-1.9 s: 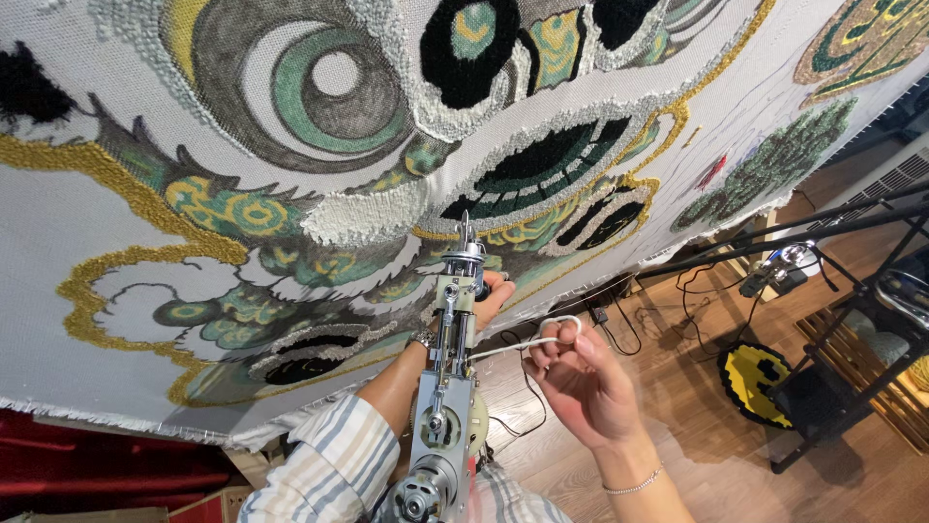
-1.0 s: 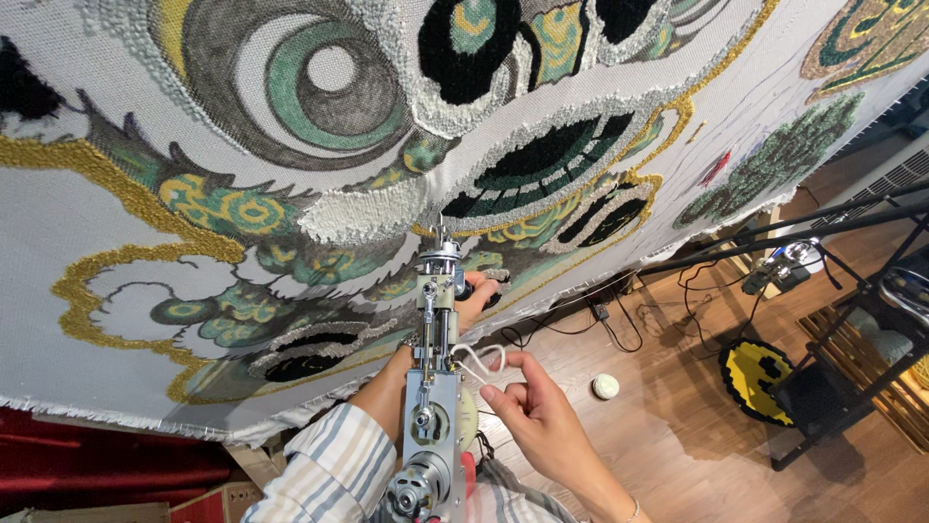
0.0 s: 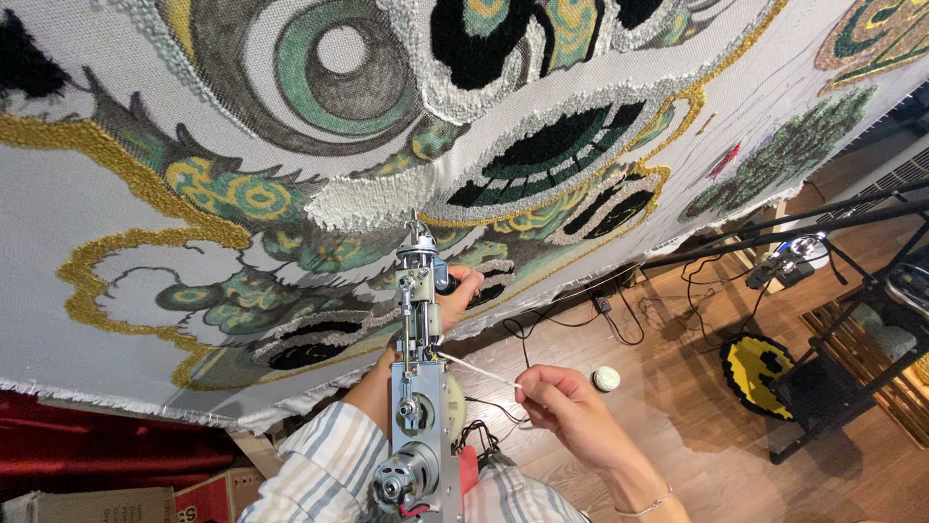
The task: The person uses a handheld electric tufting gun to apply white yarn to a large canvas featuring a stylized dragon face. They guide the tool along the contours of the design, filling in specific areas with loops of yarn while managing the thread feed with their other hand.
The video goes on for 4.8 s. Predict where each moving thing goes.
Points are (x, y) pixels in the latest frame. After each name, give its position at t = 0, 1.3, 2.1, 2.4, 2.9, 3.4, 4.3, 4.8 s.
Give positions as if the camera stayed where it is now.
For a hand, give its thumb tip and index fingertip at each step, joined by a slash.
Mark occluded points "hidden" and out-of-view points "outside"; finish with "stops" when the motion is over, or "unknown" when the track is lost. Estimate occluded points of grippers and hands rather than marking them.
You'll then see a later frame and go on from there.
electric tufting gun: (418, 392) (469, 356) (631, 397) (632, 380) (652, 309) (714, 274) (722, 269) (687, 272)
long white yarn strand: (486, 375) (660, 313) (761, 342) (776, 330) (783, 299) (796, 270) (789, 255) (764, 244)
short white yarn scrap: hidden hidden hidden hidden (839, 316) hidden hidden (843, 356)
left hand: (479, 276)/(479, 289) (579, 305)/(574, 317) (751, 349)/(750, 357) (753, 334)/(751, 339) (790, 292)/(789, 301) (790, 263)/(789, 271) (781, 248)/(780, 255) (758, 235)/(755, 241)
right hand: (527, 379)/(522, 400) (684, 322)/(665, 318) (769, 343)/(756, 336) (812, 320)/(799, 315) (879, 326)/(855, 324) outside outside (836, 349)/(814, 360)

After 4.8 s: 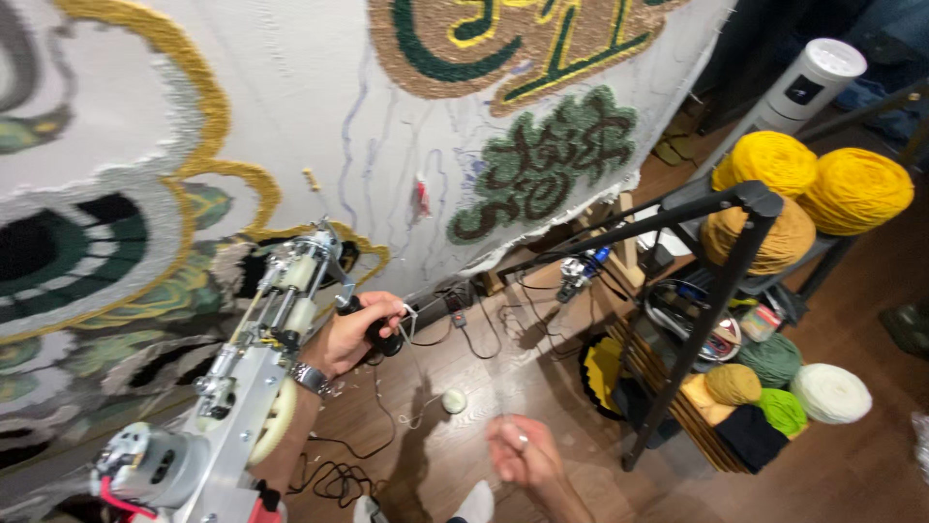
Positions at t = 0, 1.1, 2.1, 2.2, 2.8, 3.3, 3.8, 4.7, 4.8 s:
electric tufting gun: (250, 385) (105, 496) (309, 369) (313, 356) (301, 357) (252, 430) (221, 494) (256, 492) (257, 490)
long white yarn strand: (408, 315) (274, 365) (453, 323) (456, 318) (445, 315) (407, 328) (320, 362) (217, 394) (209, 396)
short white yarn scrap: (520, 433) (299, 396) hidden hidden (786, 245) (786, 245) hidden hidden hidden
left hand: (396, 307)/(399, 313) (262, 366)/(269, 371) (442, 321)/(449, 326) (447, 318)/(455, 325) (436, 315)/(444, 320) (398, 328)/(412, 328) (320, 359)/(335, 361) (310, 374)/(314, 369) (309, 374)/(313, 370)
right hand: (506, 427)/(492, 439) (297, 444)/(297, 457) (781, 353)/(794, 337) (781, 311)/(791, 297) (826, 257)/(835, 246) (405, 348)/(402, 332) (329, 376)/(328, 372) (230, 415)/(232, 400) (217, 415)/(218, 392)

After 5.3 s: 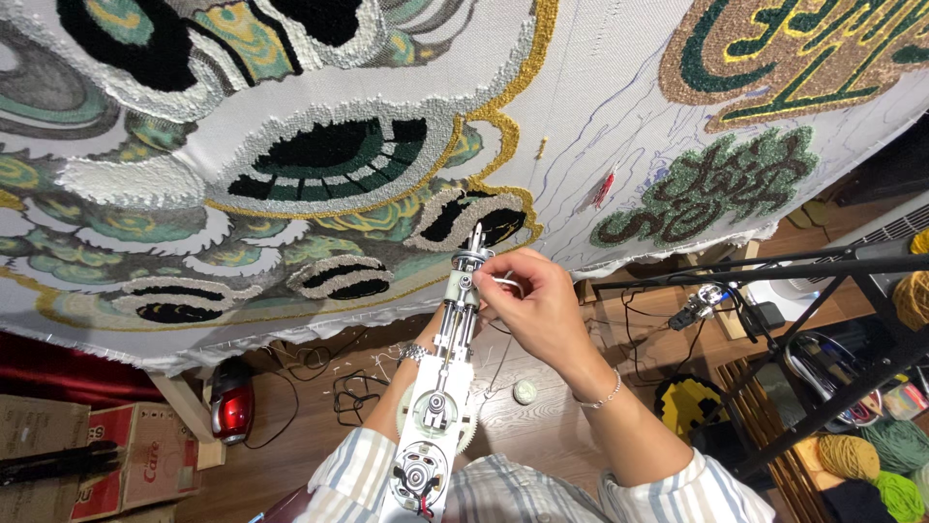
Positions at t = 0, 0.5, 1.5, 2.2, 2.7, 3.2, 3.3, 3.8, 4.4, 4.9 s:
electric tufting gun: (438, 389) (435, 395) (406, 403) (381, 381) (390, 383) (411, 384) (415, 386) (416, 391) (418, 399) (417, 401)
long white yarn strand: (502, 283) (496, 277) (471, 293) (428, 291) (432, 288) (461, 282) (464, 284) (466, 289) (471, 297) (468, 299)
wire yarn threader with red tag: (602, 189) (602, 189) (602, 189) (614, 179) (612, 169) hidden hidden hidden hidden hidden
left hand: (490, 298)/(493, 303) (477, 289)/(487, 299) (467, 302)/(479, 290) (444, 302)/(450, 292) (447, 297)/(450, 288) (466, 293)/(467, 279) (474, 302)/(470, 290) (463, 297)/(470, 287) (455, 289)/(466, 290) (473, 308)/(483, 294)
right hand: (479, 280)/(482, 278) (514, 251)/(509, 248) (496, 289)/(489, 290) (637, 152)/(646, 147) (662, 98)/(667, 103) (448, 225)/(446, 220) (447, 224)/(442, 219) (453, 233)/(445, 228) (452, 236)/(443, 225) (446, 247)/(437, 240)

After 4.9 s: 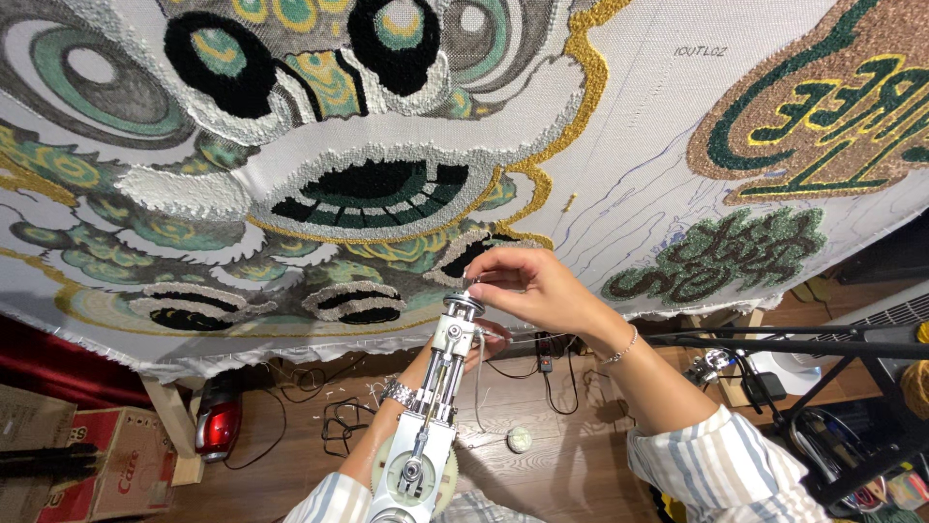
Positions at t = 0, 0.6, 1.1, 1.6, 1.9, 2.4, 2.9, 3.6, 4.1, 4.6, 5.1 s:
electric tufting gun: (421, 436) (413, 434) (411, 426) (415, 428) (422, 427) (424, 432) (424, 432) (417, 438) (401, 434) (388, 438) (385, 440)
long white yarn strand: (482, 338) (473, 330) (468, 322) (468, 299) (470, 298) (473, 288) (476, 293) (469, 295) (441, 297) (437, 272) (473, 291)
wire yarn threader with red tag: hidden (424, 284) hidden hidden hidden hidden hidden hidden hidden (490, 345) (540, 369)
left hand: (486, 348)/(496, 335) (478, 328)/(494, 323) (486, 333)/(490, 322) (484, 338)/(490, 323) (477, 323)/(481, 321) (491, 345)/(502, 327) (501, 349)/(506, 332) (497, 338)/(499, 316) (501, 330)/(508, 322) (492, 323)/(501, 320) (489, 325)/(487, 292)
right hand: (478, 290)/(469, 282) (512, 278)/(502, 263) (489, 305)/(481, 286) (488, 316)/(486, 295) (488, 307)/(488, 291) (486, 265)/(483, 263) (481, 264)/(477, 264) (477, 266)/(452, 257) (451, 276)/(443, 278) (495, 283)/(493, 288) (561, 331)/(561, 339)

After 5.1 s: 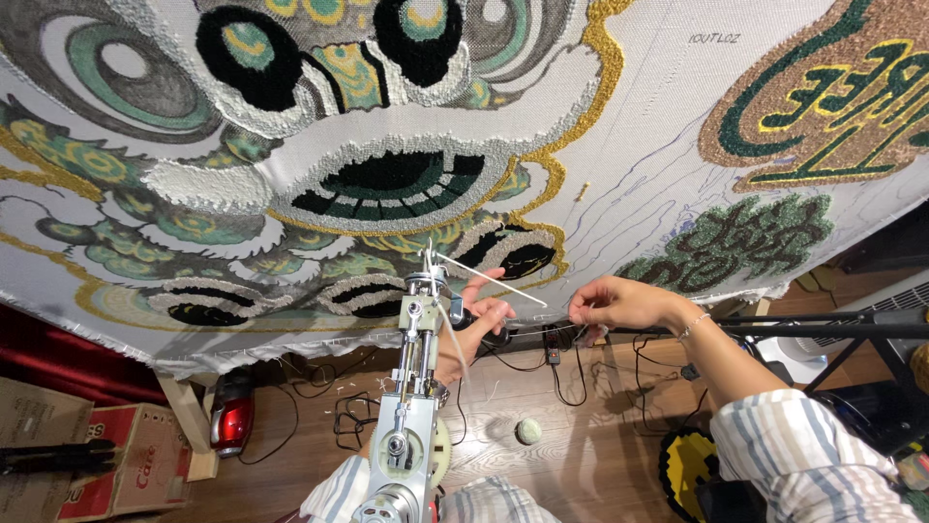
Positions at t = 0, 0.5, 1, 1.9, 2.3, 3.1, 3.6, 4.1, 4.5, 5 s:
electric tufting gun: (405, 421) (409, 421) (408, 420) (400, 392) (398, 390) (400, 392) (405, 399) (426, 382) (442, 350) (481, 345)
long white yarn strand: (486, 279) (488, 293) (498, 302) (464, 283) (458, 281) (458, 280) (443, 275) (448, 266) (504, 241) (567, 241)
wire yarn threader with red tag: (553, 353) (562, 381) (570, 348) (590, 217) (620, 216) (611, 220) (605, 225) stops
left hand: (504, 309)/(501, 279) (510, 308)/(522, 304) (509, 308)/(521, 305) (490, 300)/(500, 295) (485, 300)/(494, 299) (488, 299)/(497, 291) (491, 303)/(482, 279) (440, 289)/(448, 286) (409, 254)/(388, 235) (413, 249)/(393, 227)
right hand: (573, 317)/(573, 325) (571, 310)/(563, 316) (591, 266)/(585, 271) (654, 179)/(661, 179) (651, 167)/(658, 169) (652, 174)/(657, 174) (586, 195)/(600, 202) (458, 301)/(456, 315) (566, 245)/(559, 269) (646, 243)/(637, 263)

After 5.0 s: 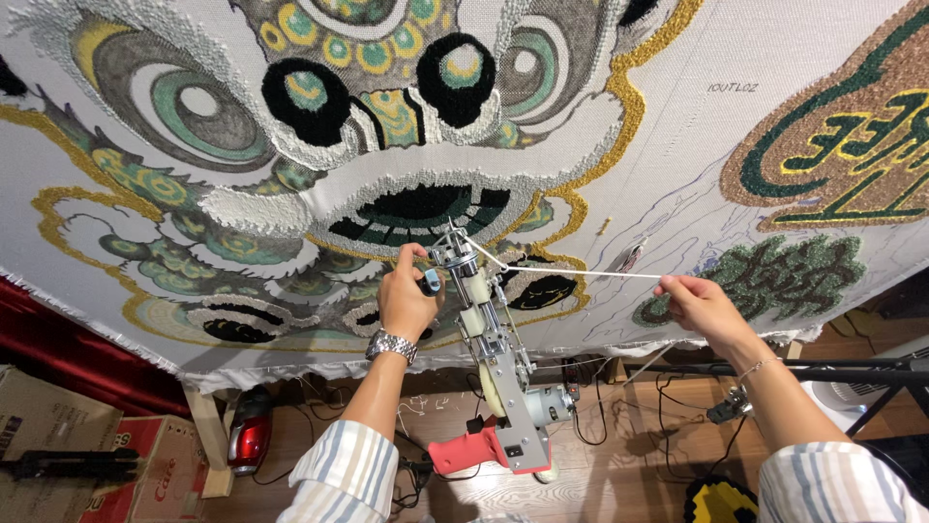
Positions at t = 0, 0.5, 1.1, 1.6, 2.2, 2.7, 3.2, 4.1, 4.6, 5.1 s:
electric tufting gun: (501, 370) (503, 372) (504, 374) (500, 371) (515, 368) (511, 339) (450, 363) (327, 363) (227, 438) (266, 440)
long white yarn strand: (588, 273) (610, 280) (613, 282) (597, 278) (572, 318) (451, 269) (509, 360) (510, 369) (521, 420) (460, 321)
left hand: (440, 275)/(423, 254) (440, 290)/(424, 267) (440, 297)/(421, 275) (433, 295)/(412, 282) (439, 306)/(424, 296) (465, 330)/(466, 331) (422, 287)/(455, 293) (430, 288)/(418, 315) (334, 335)/(317, 367) (359, 337)/(343, 371)
right hand: (667, 279)/(658, 298) (708, 289)/(698, 307) (715, 294)/(706, 313) (702, 295)/(695, 314) (646, 321)/(638, 333) (559, 354)/(548, 345) (520, 371)/(518, 379) (595, 420)/(605, 428) (735, 455)/(727, 467) (754, 222)/(719, 234)

